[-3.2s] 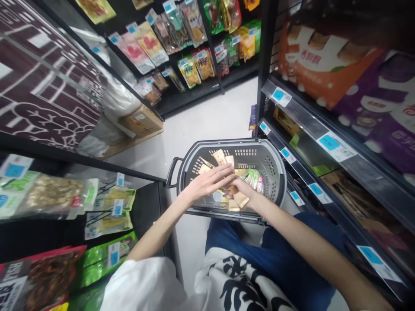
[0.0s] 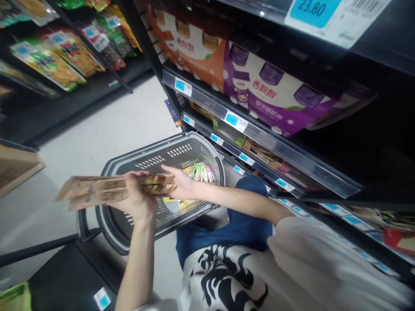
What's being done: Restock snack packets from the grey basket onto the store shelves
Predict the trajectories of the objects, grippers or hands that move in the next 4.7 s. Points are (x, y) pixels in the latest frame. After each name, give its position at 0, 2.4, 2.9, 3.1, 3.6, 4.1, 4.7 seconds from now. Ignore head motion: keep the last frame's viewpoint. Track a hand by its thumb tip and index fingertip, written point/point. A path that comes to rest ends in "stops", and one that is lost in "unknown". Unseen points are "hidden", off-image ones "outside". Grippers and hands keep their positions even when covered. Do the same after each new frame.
bunch of brown snack packets: (118, 187) hidden hidden (263, 151) stops
bunch of green snack packets: (198, 173) (198, 173) (198, 173) (198, 173) (198, 173) (207, 174) (190, 179)
left hand: (131, 171)/(129, 179) (197, 197)/(200, 192) (166, 192)/(172, 187) (162, 187)/(163, 185) (194, 177)/(188, 180) (209, 173)/(203, 169) (192, 171)/(190, 169)

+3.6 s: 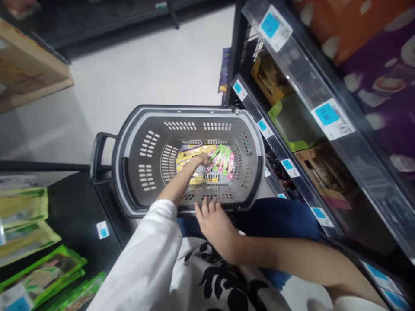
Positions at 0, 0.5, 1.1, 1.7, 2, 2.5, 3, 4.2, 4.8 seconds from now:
bunch of green snack packets: (222, 157) (228, 160) (213, 159) (169, 163) (172, 159) (169, 160) (171, 156) (191, 149) (197, 138)
left hand: (218, 161)/(210, 160) (233, 162)/(228, 153) (221, 154)/(219, 150) (159, 151)/(156, 146) (157, 151)/(147, 131) (132, 143)/(146, 121) (147, 137)/(153, 131) (183, 127)/(182, 118) (189, 112)/(185, 111)
right hand: (202, 218)/(195, 204) (201, 222)/(201, 210) (204, 206)/(204, 191) (176, 162)/(186, 157) (170, 189)/(181, 173) (173, 179)/(179, 169) (204, 151)/(195, 148) (185, 163)/(197, 167) (203, 146)/(198, 157)

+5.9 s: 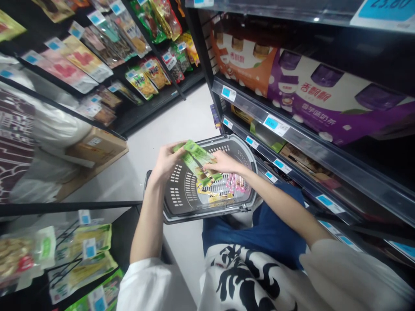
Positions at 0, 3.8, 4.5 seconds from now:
bunch of green snack packets: (198, 161) (258, 132) (258, 132)
bunch of yellow snack packets: (209, 187) (209, 187) (201, 170)
left hand: (191, 147)/(192, 144) (208, 193)/(203, 181) (212, 184)/(215, 180)
right hand: (205, 168)/(210, 170) (213, 218)/(216, 221) (214, 206)/(214, 207)

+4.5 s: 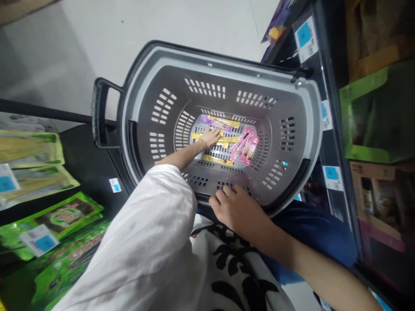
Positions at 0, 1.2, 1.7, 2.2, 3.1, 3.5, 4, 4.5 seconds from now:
bunch of yellow snack packets: (219, 138) (214, 113) (164, 112) (202, 127) (196, 142) (233, 139) (281, 141) (292, 145)
left hand: (214, 143)/(220, 138) (218, 125)/(219, 120) (179, 110)/(196, 97) (220, 133)/(216, 121) (203, 109)/(207, 102) (226, 101)/(235, 99) (267, 149)/(258, 135) (276, 161)/(260, 153)
right hand: (220, 205)/(219, 205) (241, 168)/(248, 157) (221, 155)/(231, 128) (282, 118)/(296, 113) (291, 121)/(270, 122) (239, 158)/(245, 134) (260, 127)/(288, 112) (300, 107)/(293, 123)

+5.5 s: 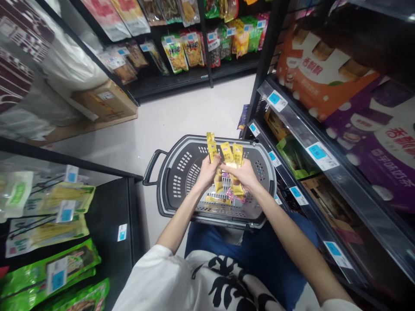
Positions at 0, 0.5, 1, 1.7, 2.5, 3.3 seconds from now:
bunch of yellow snack packets: (226, 165) (226, 167) (226, 165) (235, 163) (233, 164) (219, 190)
right hand: (220, 166)/(225, 162) (217, 172)/(221, 166) (219, 166)/(223, 163) (232, 154)/(231, 157) (227, 162)/(229, 156) (211, 185)/(215, 180)

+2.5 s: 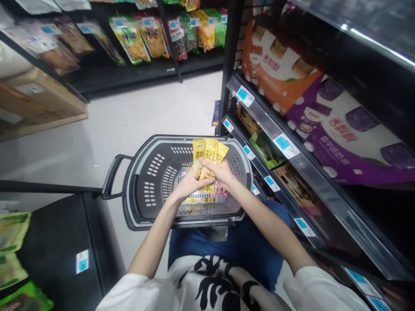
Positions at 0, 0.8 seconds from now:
bunch of yellow snack packets: (207, 162) (196, 191)
left hand: (214, 181)/(208, 166) (205, 204)/(210, 199)
right hand: (200, 160)/(202, 154) (186, 187)/(192, 181)

